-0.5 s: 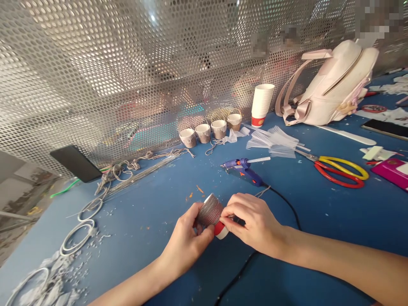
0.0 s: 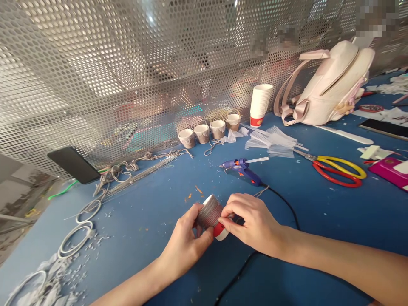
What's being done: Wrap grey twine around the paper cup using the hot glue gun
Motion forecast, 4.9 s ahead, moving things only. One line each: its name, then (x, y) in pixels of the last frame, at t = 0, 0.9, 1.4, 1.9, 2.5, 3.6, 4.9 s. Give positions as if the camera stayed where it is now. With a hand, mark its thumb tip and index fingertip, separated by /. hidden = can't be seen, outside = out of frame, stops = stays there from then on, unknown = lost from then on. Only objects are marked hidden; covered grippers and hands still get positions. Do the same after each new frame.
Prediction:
red and white paper cup partly wrapped in twine: (212, 217) (211, 217) (211, 218) (211, 217) (211, 208) (208, 206) (207, 202)
length of grey twine: (259, 194) (259, 194) (260, 194) (263, 250) (263, 249) (266, 251) (258, 229)
left hand: (212, 226)/(212, 224) (218, 223)/(211, 224) (213, 223)/(210, 225) (204, 221)/(204, 225) (204, 215)/(210, 218) (204, 219)/(203, 221) (205, 215)/(205, 215)
right hand: (221, 216)/(227, 222) (221, 215)/(226, 222) (220, 217)/(227, 222) (221, 215)/(228, 220) (227, 213)/(227, 221) (226, 217)/(227, 224) (236, 173)/(236, 173)

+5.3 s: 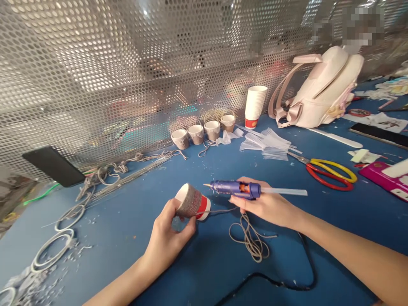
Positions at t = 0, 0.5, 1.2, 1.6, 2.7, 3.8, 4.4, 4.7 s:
red and white paper cup partly wrapped in twine: (193, 202) (193, 203) (193, 203) (193, 202) (193, 206) (195, 206) (195, 206) (201, 209)
blue hot glue gun: (237, 189) (234, 220) (231, 230) (233, 229) (236, 214) (233, 181) (239, 174) (239, 174)
right hand: (232, 199)/(233, 198) (227, 226)/(231, 224) (229, 228)/(234, 230) (229, 227)/(235, 228) (230, 220)/(240, 223) (231, 187)/(233, 182) (248, 191)/(261, 193) (230, 221)/(222, 201)

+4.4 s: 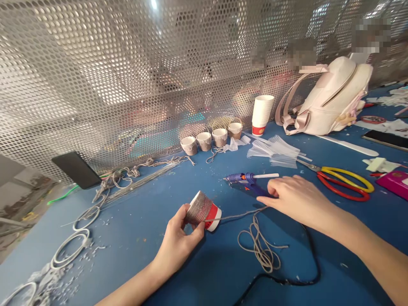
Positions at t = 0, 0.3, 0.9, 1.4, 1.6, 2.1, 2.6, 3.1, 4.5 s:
red and white paper cup partly wrapped in twine: (204, 211) (209, 214) (213, 223) (214, 225) (215, 225) (216, 227) (215, 228) (215, 230) (215, 221)
length of grey twine: (260, 243) (260, 243) (270, 207) (272, 207) (272, 206) (272, 206) (272, 207) (272, 206) (267, 260)
left hand: (202, 220)/(200, 218) (205, 226)/(204, 224) (212, 236)/(210, 235) (215, 237)/(212, 237) (214, 238)/(213, 236) (214, 241)/(213, 238) (218, 235)/(211, 238) (217, 235)/(211, 239) (201, 221)/(207, 225)
right hand: (256, 198)/(270, 200) (239, 227)/(231, 207) (227, 226)/(231, 236) (229, 226)/(234, 235) (228, 226)/(233, 234) (229, 226)/(233, 236) (227, 227)/(232, 234) (227, 227)/(232, 234) (225, 236)/(220, 212)

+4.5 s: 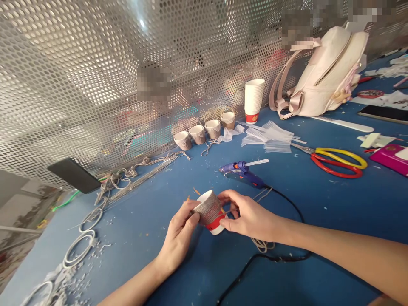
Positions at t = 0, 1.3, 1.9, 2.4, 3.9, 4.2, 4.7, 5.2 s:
red and white paper cup partly wrapped in twine: (210, 212) (206, 211) (199, 202) (197, 196) (198, 186) stops
blue hot glue gun: (240, 170) (240, 170) (240, 170) (237, 169) (236, 184) (238, 189) (238, 195) (237, 192)
length of grey twine: (261, 243) (263, 250) (245, 225) stops
left hand: (196, 213)/(203, 217) (206, 223)/(203, 209) (196, 214)/(190, 201) (196, 207)/(190, 196) (199, 190)/(191, 183) (202, 194)/(195, 185) stops
right hand: (221, 225)/(215, 203) (220, 215)/(223, 220) (253, 184)/(276, 193) (235, 176)/(236, 176) (237, 192)/(236, 197) (235, 195)/(242, 201) stops

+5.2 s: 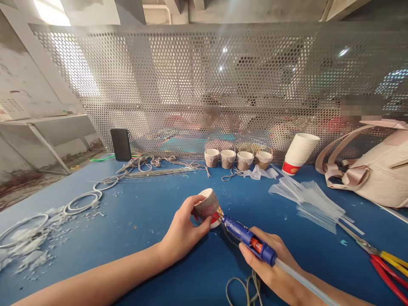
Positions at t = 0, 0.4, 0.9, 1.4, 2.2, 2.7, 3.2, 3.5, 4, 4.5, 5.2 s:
red and white paper cup partly wrapped in twine: (208, 207) (208, 208) (209, 209) (209, 209) (210, 210) (210, 210) (210, 209) (210, 210) (210, 210) (210, 212) (221, 227)
blue hot glue gun: (249, 240) (252, 237) (253, 236) (254, 231) (255, 228) (256, 231) (254, 239) (256, 237) (257, 235) (256, 211) (258, 212)
left hand: (209, 217)/(206, 203) (207, 217)/(205, 202) (207, 217)/(204, 202) (207, 217)/(204, 202) (209, 216)/(205, 203) (208, 216)/(205, 203) (206, 219)/(206, 205) (207, 220)/(206, 205) (207, 220)/(205, 205) (208, 217)/(204, 203) (216, 241)/(218, 224)
right hand: (243, 244)/(249, 257) (243, 242)/(251, 257) (245, 240)/(251, 256) (247, 236)/(251, 251) (249, 245)/(244, 242) (249, 243)/(247, 239) (248, 241)/(249, 256) (248, 240)/(250, 253) (249, 240)/(248, 250) (250, 216)/(248, 222) (272, 267)/(268, 246)

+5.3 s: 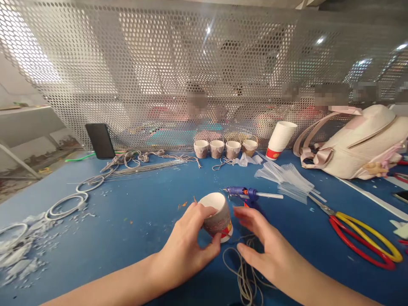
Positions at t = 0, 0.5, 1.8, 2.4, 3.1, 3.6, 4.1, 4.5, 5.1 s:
red and white paper cup partly wrapped in twine: (216, 216) (211, 213) (217, 227) (219, 226) (219, 227) stops
left hand: (213, 230)/(217, 216) (210, 225)/(215, 216) (219, 236)/(218, 222) (217, 233)/(218, 219) (213, 231)/(215, 220) (213, 232)/(216, 222) (213, 228)/(213, 222) (216, 230)/(212, 221) (217, 235)/(216, 223)
right hand: (243, 244)/(235, 214) (220, 235)/(221, 219) (235, 230)/(234, 242) (236, 228)/(236, 239) stops

